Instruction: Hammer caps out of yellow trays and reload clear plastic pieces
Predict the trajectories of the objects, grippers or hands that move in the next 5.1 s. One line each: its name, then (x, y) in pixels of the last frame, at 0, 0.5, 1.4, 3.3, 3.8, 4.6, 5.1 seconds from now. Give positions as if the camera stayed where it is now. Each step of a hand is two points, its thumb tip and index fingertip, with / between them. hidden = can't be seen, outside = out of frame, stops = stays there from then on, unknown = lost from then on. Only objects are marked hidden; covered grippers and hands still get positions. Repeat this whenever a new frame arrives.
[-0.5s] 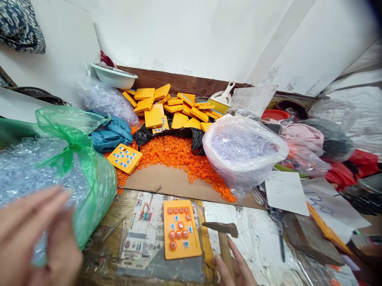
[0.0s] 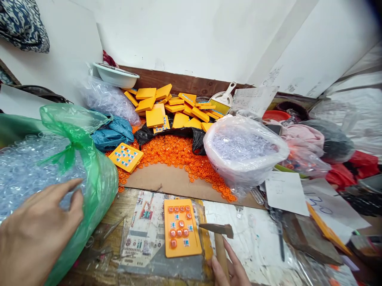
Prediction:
yellow plastic tray with orange caps: (182, 228) (182, 228) (181, 227) (183, 239) (186, 242) (186, 241) (179, 225)
hammer with wooden handle: hidden (206, 246) (215, 228) (217, 234) stops

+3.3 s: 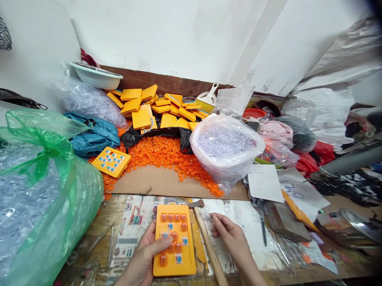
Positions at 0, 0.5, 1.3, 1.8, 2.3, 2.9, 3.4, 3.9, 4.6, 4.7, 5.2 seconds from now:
yellow plastic tray with orange caps: (174, 240) (177, 242) (178, 242) (170, 227) (172, 224) (172, 224) (174, 227) (172, 225) (166, 224) (166, 223) (171, 223)
left hand: (174, 236)/(168, 215) (178, 236)/(174, 216) (175, 224)/(169, 214) (166, 221)/(165, 215) (182, 249)/(174, 217) (175, 242)/(168, 214) (174, 240)/(170, 217) (172, 241)/(165, 210) (163, 236)/(165, 217) (163, 235)/(165, 216) (171, 228)/(166, 207)

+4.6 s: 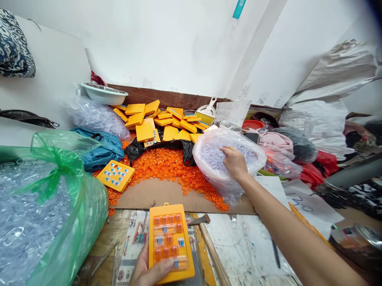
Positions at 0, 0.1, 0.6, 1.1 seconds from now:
left hand: (170, 257)/(171, 236) (170, 256)/(171, 234) (178, 248)/(171, 223) (177, 243)/(167, 224)
right hand: (217, 150)/(218, 147) (219, 148)/(219, 145) (196, 218)/(195, 211) (202, 242)/(195, 235)

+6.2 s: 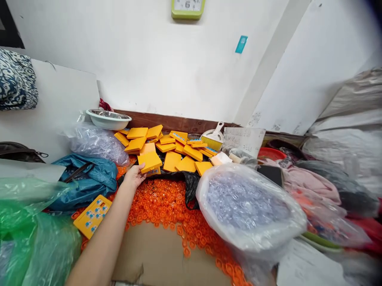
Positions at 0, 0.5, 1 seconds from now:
yellow plastic tray with blue stickers: (149, 161) outside outside
left hand: (143, 159)/(149, 162) outside outside/(170, 281)

